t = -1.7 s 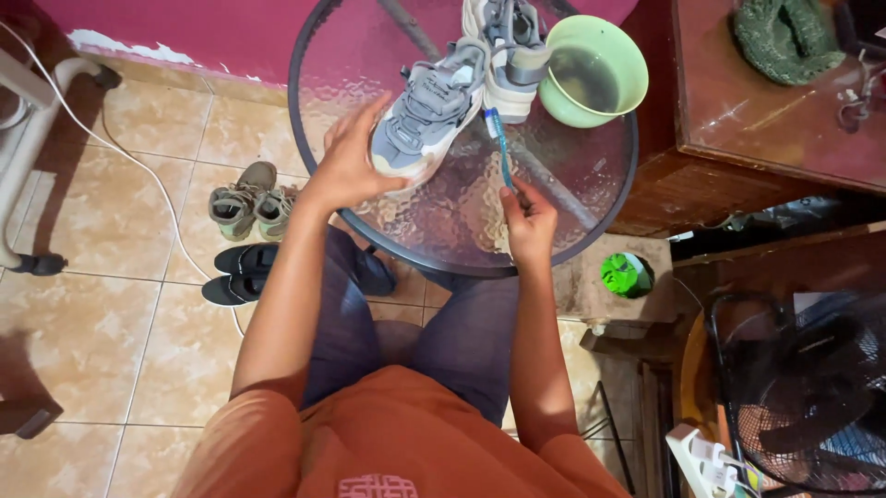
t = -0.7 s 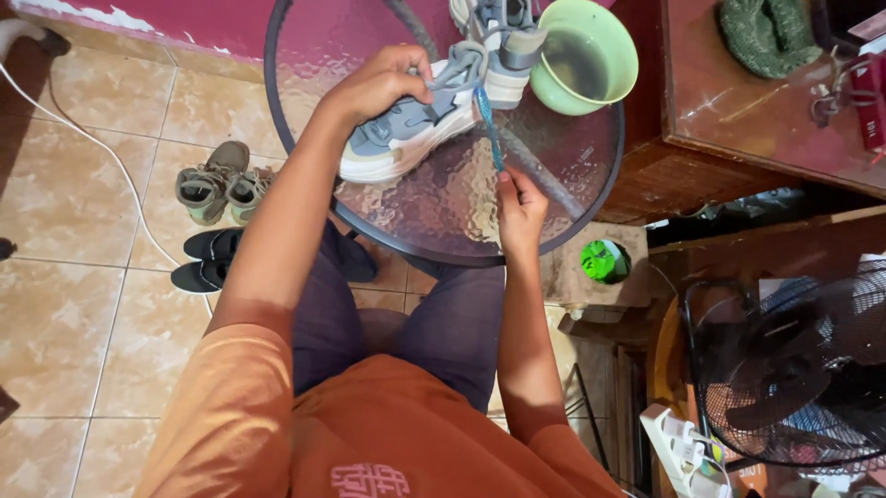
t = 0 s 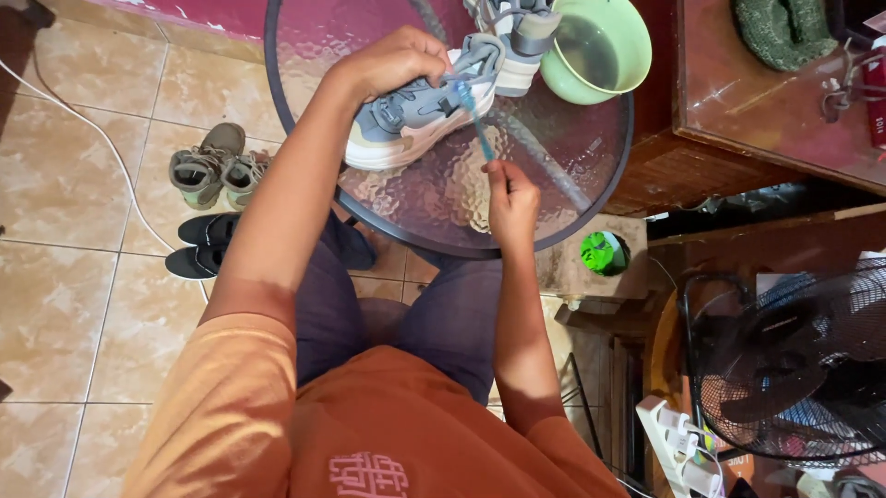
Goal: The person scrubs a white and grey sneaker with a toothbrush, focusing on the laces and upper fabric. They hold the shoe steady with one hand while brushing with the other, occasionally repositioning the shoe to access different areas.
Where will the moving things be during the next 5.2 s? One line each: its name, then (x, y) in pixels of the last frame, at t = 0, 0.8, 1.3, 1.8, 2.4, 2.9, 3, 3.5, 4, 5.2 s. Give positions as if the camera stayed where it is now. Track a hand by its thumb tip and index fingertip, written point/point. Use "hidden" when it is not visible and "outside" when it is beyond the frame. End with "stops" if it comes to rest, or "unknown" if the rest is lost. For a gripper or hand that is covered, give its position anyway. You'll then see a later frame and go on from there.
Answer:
white and grey sneaker: (419, 108) (417, 107) (415, 108) (415, 108) (414, 109) (412, 107) (412, 107) (412, 106) (411, 107) (436, 90)
blue toothbrush: (480, 130) (457, 148) (445, 159) (474, 143) (485, 123) (457, 144) (470, 128) (462, 133) (471, 128) (489, 126)
left hand: (440, 81)/(442, 84) (435, 79)/(431, 81) (432, 79)/(432, 81) (432, 79)/(431, 81) (432, 82)/(430, 82) (430, 79)/(429, 82) (430, 77)/(428, 82) (428, 78)/(430, 80) (430, 79)/(427, 81) (453, 121)/(435, 44)
right hand: (495, 165)/(486, 171) (478, 173)/(470, 176) (464, 181)/(461, 197) (487, 169)/(479, 174) (494, 164)/(485, 168) (475, 174)/(468, 174) (485, 166)/(474, 168) (478, 165)/(471, 167) (485, 166)/(476, 173) (498, 162)/(487, 163)

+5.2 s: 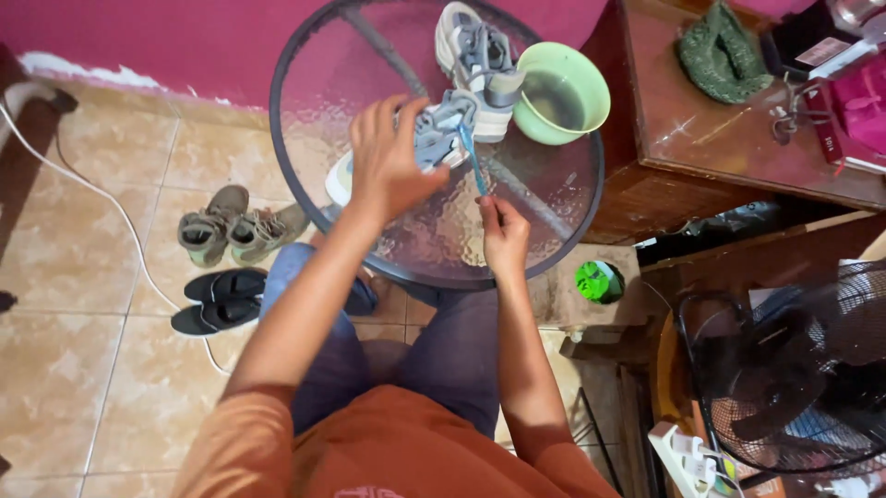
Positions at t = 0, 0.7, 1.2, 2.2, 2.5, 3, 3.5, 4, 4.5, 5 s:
white and grey sneaker: (426, 141) (417, 124) (406, 111) (402, 109) (404, 109) (404, 127) (394, 127) (398, 131) stops
blue toothbrush: (476, 169) (487, 169) (479, 173) (476, 170) (484, 167) (468, 175) (479, 174) (455, 180) (447, 187) (416, 174)
left hand: (443, 166)/(423, 103) (364, 112)/(398, 60) (445, 144)/(440, 144) (435, 139)/(432, 139) (453, 158)/(441, 128) (415, 177)/(415, 151) (426, 182)/(421, 161) (422, 188)/(421, 195) (416, 181)/(388, 179) (400, 176)/(394, 189)
right hand: (487, 199)/(478, 201) (500, 203)/(489, 201) (492, 204)/(480, 208) (487, 205)/(476, 213) (495, 201)/(483, 210) (484, 203)/(475, 202) (502, 198)/(491, 211) (484, 198)/(485, 217) (480, 204)/(486, 224) (441, 192)/(461, 202)

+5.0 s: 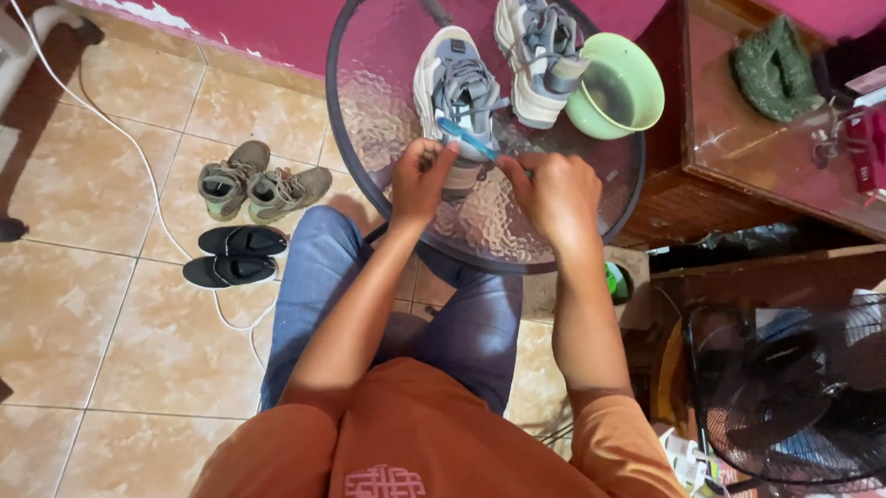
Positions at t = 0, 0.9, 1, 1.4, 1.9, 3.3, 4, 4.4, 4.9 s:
white and grey sneaker: (458, 102) (456, 102) (457, 103) (459, 102) (460, 98) (481, 107) (486, 107) (494, 114) (494, 115)
blue toothbrush: (476, 142) (496, 151) (476, 143) (587, 153) (522, 149) (512, 142) (515, 166) (519, 164) (539, 156)
left hand: (453, 144)/(444, 156) (458, 148)/(444, 155) (455, 145)/(440, 155) (456, 148)/(440, 155) (478, 150)/(459, 168) (468, 160)/(448, 164) (489, 168)/(476, 169) (481, 168)/(461, 172) (483, 171)/(467, 172)
right hand: (500, 163)/(516, 176) (521, 170)/(533, 181) (501, 160)/(515, 169) (616, 174)/(622, 190) (549, 169)/(552, 181) (546, 158)/(546, 168) (545, 177)/(544, 179) (559, 173)/(561, 178) (567, 161)/(571, 166)

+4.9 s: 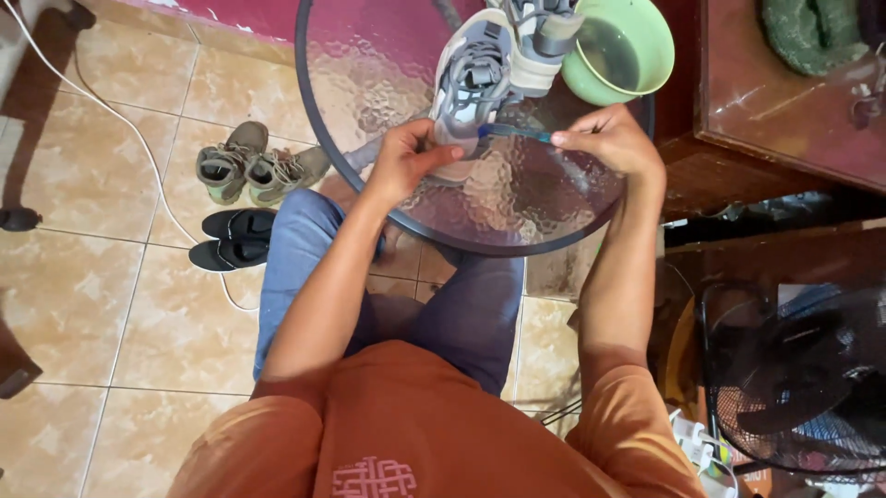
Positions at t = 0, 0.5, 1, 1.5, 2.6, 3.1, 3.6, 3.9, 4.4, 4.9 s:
blue toothbrush: (521, 133) (497, 147) (460, 140) (451, 143) (466, 162) (486, 178) (517, 167) (481, 176) (479, 177) (514, 164)
left hand: (461, 152)/(444, 153) (460, 147)/(447, 156) (431, 128)/(440, 149) stops
right hand: (551, 138)/(556, 143) (520, 158)/(523, 166) (483, 168)/(492, 195) (473, 173)/(482, 195) (489, 191)/(493, 211) (505, 204)/(505, 217) (537, 197)/(530, 207) (500, 198)/(499, 207) (498, 196)/(497, 207) (529, 197)/(519, 210)

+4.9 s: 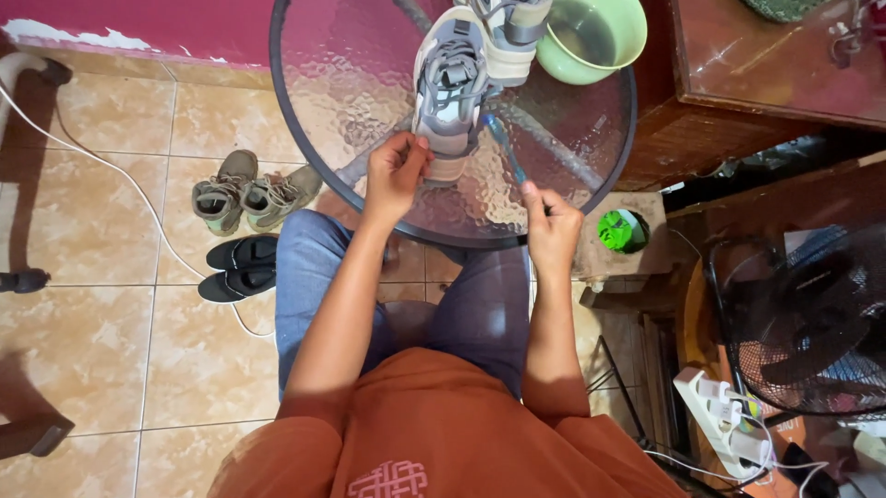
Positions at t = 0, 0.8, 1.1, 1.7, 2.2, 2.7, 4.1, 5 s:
blue toothbrush: (509, 158) (491, 171) (480, 177) (464, 162) (466, 159) (481, 173) (444, 155) (466, 176)
right hand: (529, 187)/(521, 202) (510, 198)/(508, 211) (503, 203)/(502, 214) (486, 183)/(491, 205) (491, 191)/(493, 208) (510, 204)/(513, 221) (462, 177)/(475, 192) (488, 199)/(497, 209)

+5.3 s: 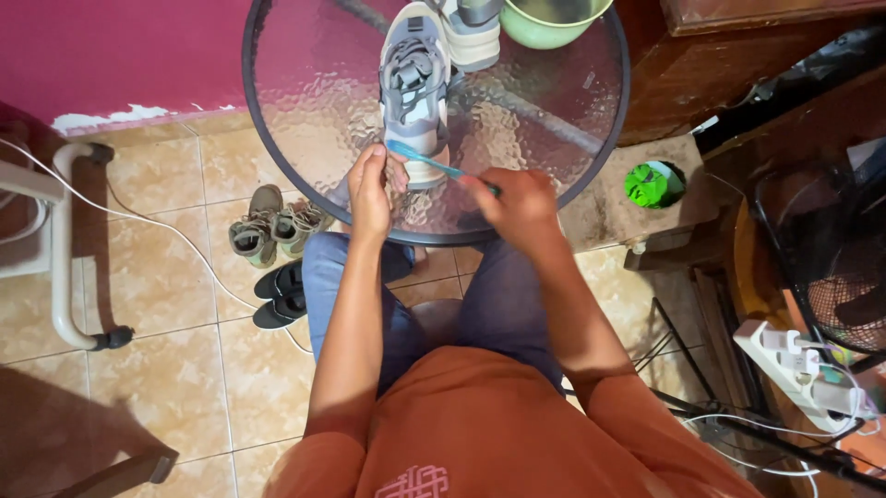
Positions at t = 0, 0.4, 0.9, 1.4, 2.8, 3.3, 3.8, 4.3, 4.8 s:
white and grey sneaker: (415, 90) (417, 91) (416, 87) (414, 89) (423, 87) (420, 88) (420, 89) (411, 91) (396, 91)
blue toothbrush: (438, 166) (475, 170) (469, 163) (462, 160) (473, 144) (474, 144) (457, 137) (444, 148) (435, 145)
left hand: (380, 148)/(404, 158) (385, 150)/(406, 159) (406, 163)/(398, 151) (413, 153)/(391, 146) (435, 109)/(428, 115) (437, 110)/(431, 114) (438, 107)/(427, 119) (402, 99)/(413, 101) (421, 154)/(363, 102)
right hand: (463, 180)/(477, 188) (501, 187)/(510, 199) (495, 175)/(501, 187) (491, 174)/(496, 188) (502, 153)/(505, 162) (504, 148)/(513, 162) (485, 141)/(505, 153) (476, 158)/(513, 183) (463, 162)/(500, 195)

